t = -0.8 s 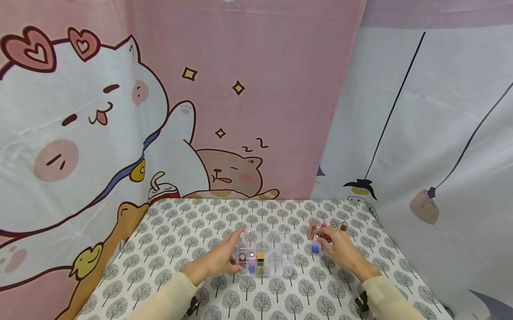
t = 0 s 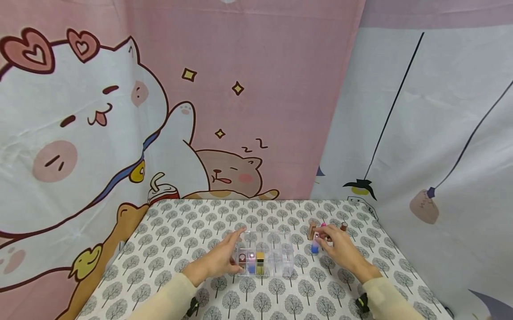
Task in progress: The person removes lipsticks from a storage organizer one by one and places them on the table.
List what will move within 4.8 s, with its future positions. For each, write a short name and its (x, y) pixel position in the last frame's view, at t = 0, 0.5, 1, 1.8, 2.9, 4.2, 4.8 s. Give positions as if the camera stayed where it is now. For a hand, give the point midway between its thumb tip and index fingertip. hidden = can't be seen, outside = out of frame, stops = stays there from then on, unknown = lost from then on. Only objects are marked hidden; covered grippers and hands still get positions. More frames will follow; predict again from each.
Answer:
right hand: (322, 236) (317, 236) (312, 235) (289, 242) (265, 258) stops

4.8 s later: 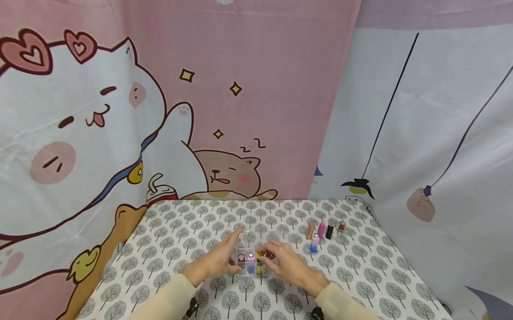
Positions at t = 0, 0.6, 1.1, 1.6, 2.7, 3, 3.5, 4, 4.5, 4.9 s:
yellow and black lipstick: (261, 262) (262, 258) (264, 253) (270, 251) (291, 238) (302, 234) (312, 229) (322, 224) (327, 227) (327, 234)
right hand: (264, 257) (265, 251) (268, 248) (274, 245) (297, 233) (308, 229) (319, 224) (330, 218) (336, 221) (335, 229)

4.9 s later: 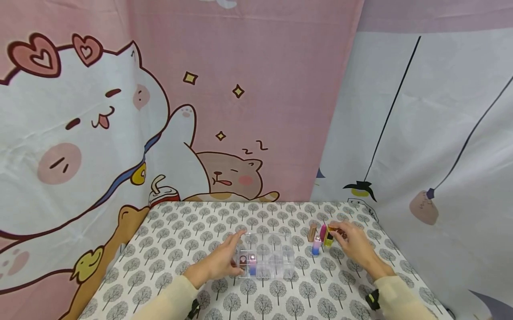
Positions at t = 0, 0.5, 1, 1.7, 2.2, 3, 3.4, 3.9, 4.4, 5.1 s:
right hand: (337, 231) (335, 236) (334, 238) (334, 237) (331, 234) (316, 236) (303, 242) (287, 247) (272, 251) (260, 258)

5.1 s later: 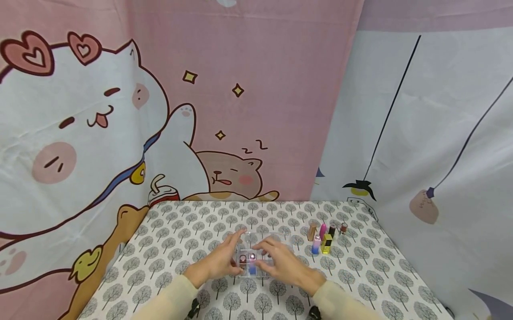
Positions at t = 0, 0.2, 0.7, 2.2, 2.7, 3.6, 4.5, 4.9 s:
pink and blue gradient lipstick: (252, 264) (252, 264) (251, 264) (253, 261) (259, 256) (287, 242) (324, 224) (333, 225)
right hand: (259, 258) (258, 258) (255, 259) (259, 258) (264, 252) (293, 237) (333, 217) (342, 218)

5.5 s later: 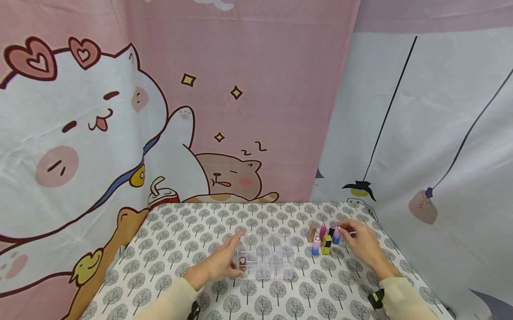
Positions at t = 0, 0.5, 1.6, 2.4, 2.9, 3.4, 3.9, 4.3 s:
right hand: (345, 229) (346, 234) (344, 232) (325, 233) (302, 243) (278, 251) (259, 258) (251, 260)

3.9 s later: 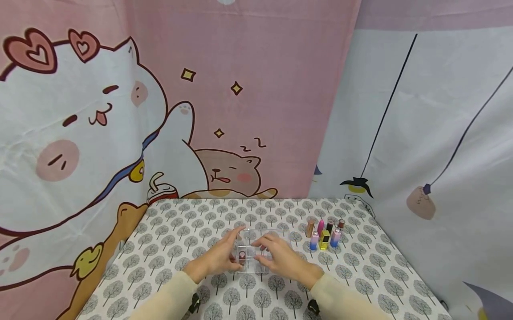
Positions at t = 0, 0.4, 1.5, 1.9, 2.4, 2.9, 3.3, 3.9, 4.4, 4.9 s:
red and silver lipstick: (241, 258) (241, 258) (243, 257) (244, 255) (251, 247) (263, 242) (275, 236) (292, 226) (317, 217) (336, 214)
right hand: (259, 253) (250, 254) (246, 258) (248, 253) (254, 244) (266, 238) (279, 232) (298, 222) (323, 213) (345, 209)

